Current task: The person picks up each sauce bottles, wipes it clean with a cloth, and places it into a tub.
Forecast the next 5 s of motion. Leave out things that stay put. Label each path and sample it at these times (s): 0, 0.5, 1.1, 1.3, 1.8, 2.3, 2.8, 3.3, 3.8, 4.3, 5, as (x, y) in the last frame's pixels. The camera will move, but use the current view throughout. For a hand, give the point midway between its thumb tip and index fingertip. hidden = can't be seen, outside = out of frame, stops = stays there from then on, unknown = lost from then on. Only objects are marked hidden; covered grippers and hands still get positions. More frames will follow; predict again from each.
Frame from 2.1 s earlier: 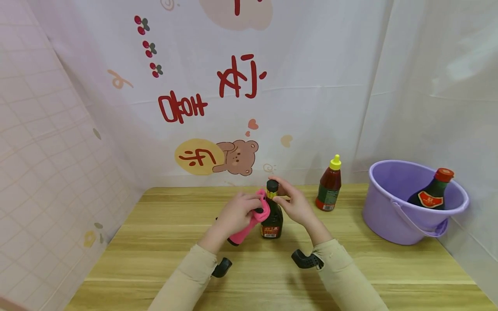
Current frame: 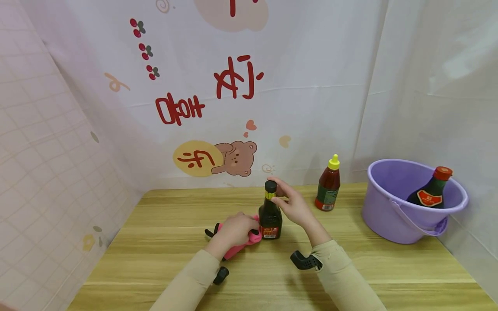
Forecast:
pink cloth: (243, 243) (240, 224) (254, 215) (254, 216) (255, 221) (252, 226) (250, 232) (247, 237) (245, 242) (244, 246) (240, 240)
left hand: (252, 237) (246, 214) (255, 202) (256, 203) (257, 209) (256, 215) (253, 221) (250, 226) (250, 231) (255, 237) (247, 231)

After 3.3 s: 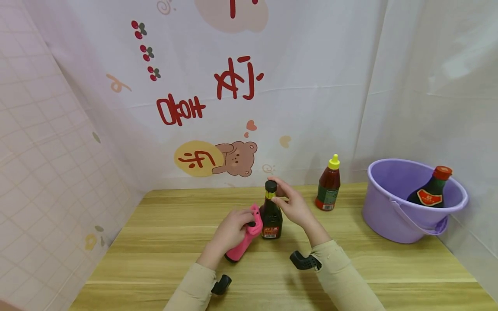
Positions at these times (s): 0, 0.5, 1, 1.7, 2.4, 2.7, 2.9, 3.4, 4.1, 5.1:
pink cloth: (247, 237) (245, 242) (245, 245) (240, 239) (236, 227) (237, 221) (241, 217) (250, 216) (251, 222) (247, 232)
left hand: (251, 225) (251, 231) (256, 237) (248, 230) (237, 219) (238, 211) (242, 206) (254, 203) (256, 210) (248, 221)

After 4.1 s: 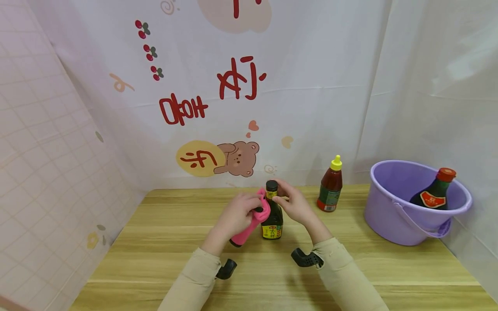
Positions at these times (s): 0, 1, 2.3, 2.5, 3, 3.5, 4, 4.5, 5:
pink cloth: (253, 222) (248, 233) (246, 243) (245, 242) (245, 219) (254, 214) (254, 219) (253, 224) (249, 230)
left hand: (258, 210) (249, 222) (254, 234) (252, 232) (247, 209) (256, 201) (258, 206) (256, 213) (252, 218)

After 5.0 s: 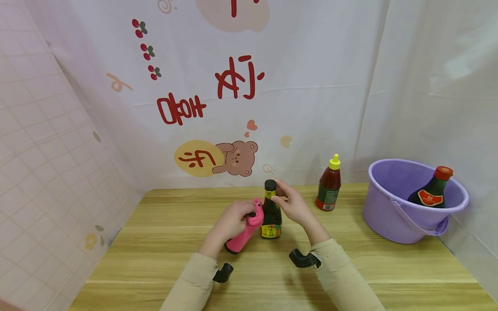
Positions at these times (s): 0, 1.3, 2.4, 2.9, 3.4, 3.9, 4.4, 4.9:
pink cloth: (248, 230) (245, 239) (244, 245) (243, 239) (243, 235) (244, 236) (255, 239) (266, 244)
dark sauce bottle with black cap: (272, 215) (270, 215) (270, 215) (270, 214) (271, 214) (292, 212) (343, 179) (396, 148)
left hand: (251, 218) (249, 229) (254, 240) (249, 230) (249, 227) (250, 227) (261, 230) (273, 236)
right hand: (271, 189) (271, 190) (271, 189) (269, 187) (270, 189) (296, 187) (358, 148) (422, 110)

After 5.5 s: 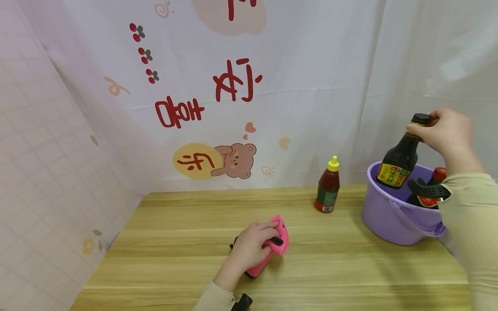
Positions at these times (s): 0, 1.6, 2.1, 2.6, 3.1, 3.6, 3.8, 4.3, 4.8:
pink cloth: (268, 252) (271, 255) (274, 255) (275, 252) (272, 250) (269, 248) (269, 248) (266, 247) (261, 242)
dark sauce bottle with black cap: (402, 156) hidden (398, 185) stops
left hand: (275, 243) (277, 248) (280, 247) (280, 244) (279, 242) (276, 239) (275, 239) (273, 238) (267, 233)

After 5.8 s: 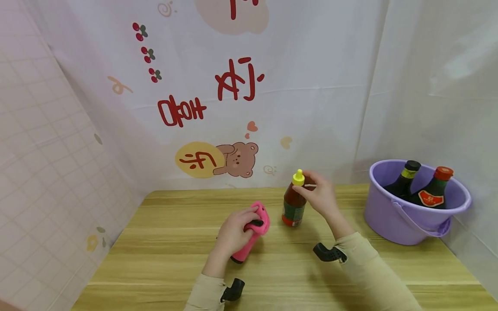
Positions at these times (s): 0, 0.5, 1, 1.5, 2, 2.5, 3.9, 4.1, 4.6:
pink cloth: (253, 235) (247, 232) (243, 230) (244, 228) (248, 215) (255, 218) (251, 236) (250, 241) (248, 245)
red sauce bottle with yellow cap: (294, 202) (278, 213) (271, 217) stops
left hand: (257, 226) (252, 223) (247, 220) (247, 215) (253, 204) (262, 209) (257, 228) (257, 232) (256, 237)
right hand: (298, 181) (278, 191) (270, 195) stops

